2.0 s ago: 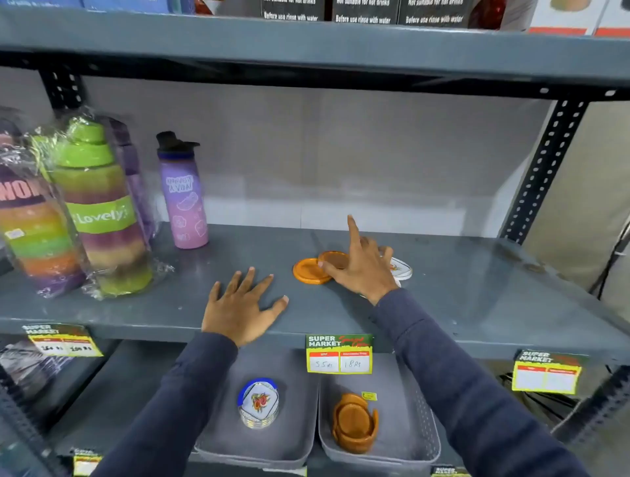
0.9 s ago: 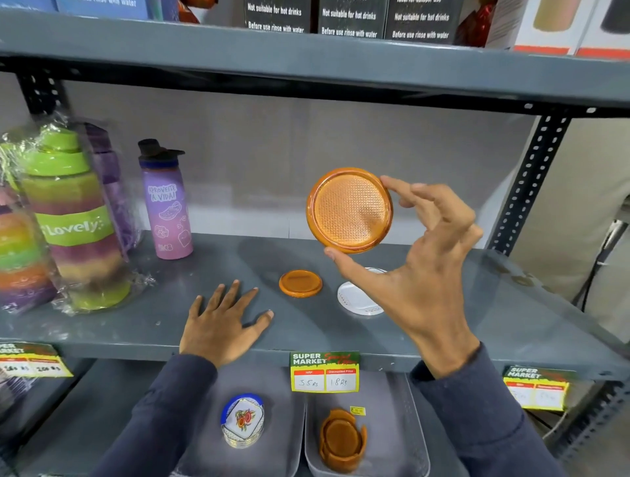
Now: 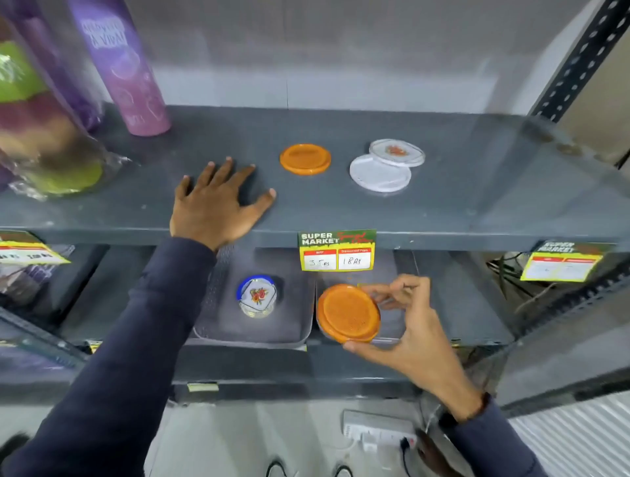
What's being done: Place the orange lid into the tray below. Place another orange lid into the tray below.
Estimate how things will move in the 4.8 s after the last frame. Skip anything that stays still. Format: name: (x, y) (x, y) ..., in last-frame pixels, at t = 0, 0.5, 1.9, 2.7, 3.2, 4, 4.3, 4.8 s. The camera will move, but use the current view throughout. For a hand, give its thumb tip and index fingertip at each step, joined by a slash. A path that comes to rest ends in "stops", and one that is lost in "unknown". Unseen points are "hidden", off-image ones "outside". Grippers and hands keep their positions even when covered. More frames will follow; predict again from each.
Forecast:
round orange lid: (348, 314) (353, 302) (351, 302) (351, 302) (351, 302) hidden hidden hidden
round orange lid: (305, 159) (305, 159) (305, 159) (306, 117) (359, 15) (349, 314) (350, 302) (350, 304)
right hand: (341, 351)/(381, 288) (344, 322)/(371, 292) (298, 167)/(341, 105) (282, 140)/(333, 72) (304, 107)/outside (334, 338)/(369, 291) (336, 316)/(371, 285) (337, 318)/(363, 288)

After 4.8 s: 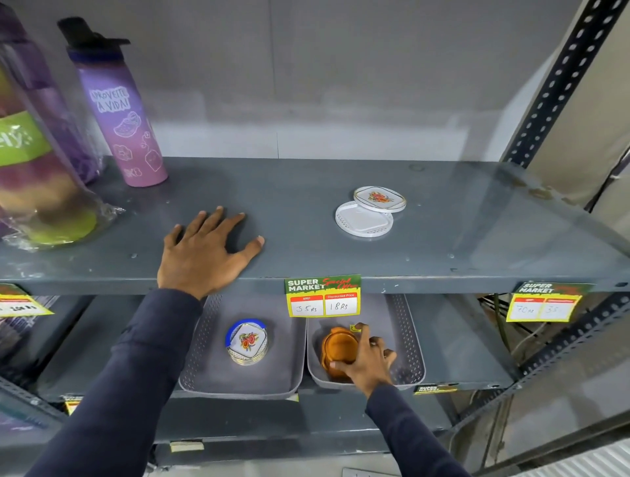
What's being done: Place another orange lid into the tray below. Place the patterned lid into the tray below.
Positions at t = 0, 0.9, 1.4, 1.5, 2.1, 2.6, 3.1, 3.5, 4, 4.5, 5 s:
floral patterned lid: (379, 199) (379, 199) (376, 195) (375, 196) (365, 101) (344, 20) (223, 362) (245, 347) (246, 351) (246, 341) (243, 338)
right hand: (328, 364)/(355, 331) (388, 171)/(442, 143) (353, 196)/(395, 164) (352, 198)/(391, 167) (319, 154)/(397, 55) (266, 144)/outside (195, 441)/(234, 319) (227, 374)/(244, 339) (233, 371)/(241, 347) (240, 358)/(242, 335) (236, 354)/(238, 328)

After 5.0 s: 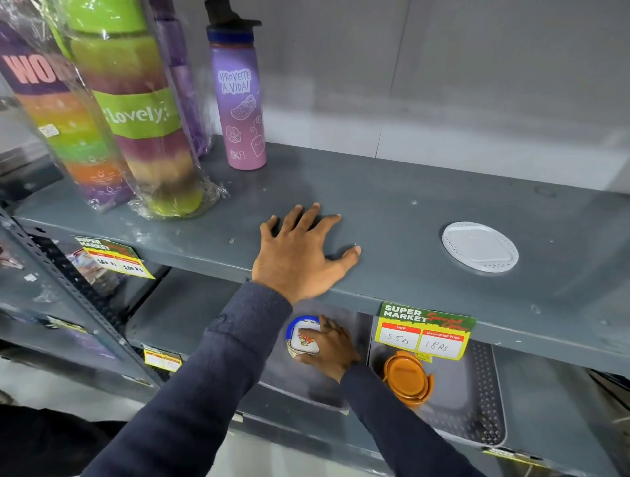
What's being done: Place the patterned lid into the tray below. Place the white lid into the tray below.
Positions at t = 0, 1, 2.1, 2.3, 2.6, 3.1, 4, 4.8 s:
white lid with floral face: (479, 247) (479, 247) outside outside hidden (467, 378) (310, 347) (304, 342)
right hand: (297, 352)/(301, 325) (425, 245)/(507, 186) (505, 194)/outside outside outside/(578, 118) (414, 405)/(423, 291) (293, 372)/(313, 341) (294, 362)/(313, 321)

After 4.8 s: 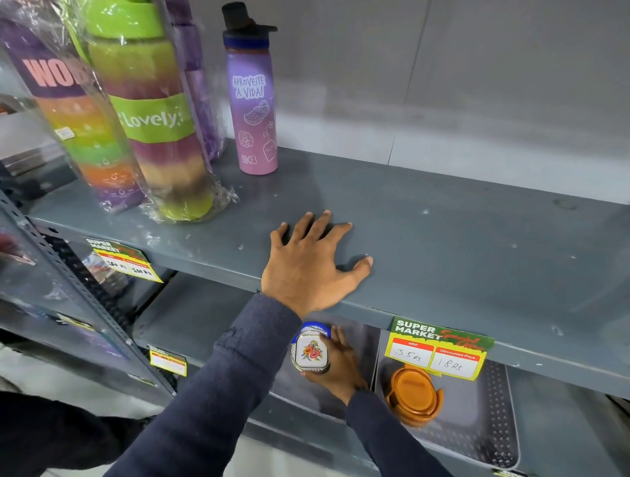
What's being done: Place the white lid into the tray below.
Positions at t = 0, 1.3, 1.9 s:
white lid with floral face: (311, 351) (313, 346) (324, 355)
right hand: (300, 370)/(320, 329) (313, 365)/(317, 333) (390, 396)/(428, 367)

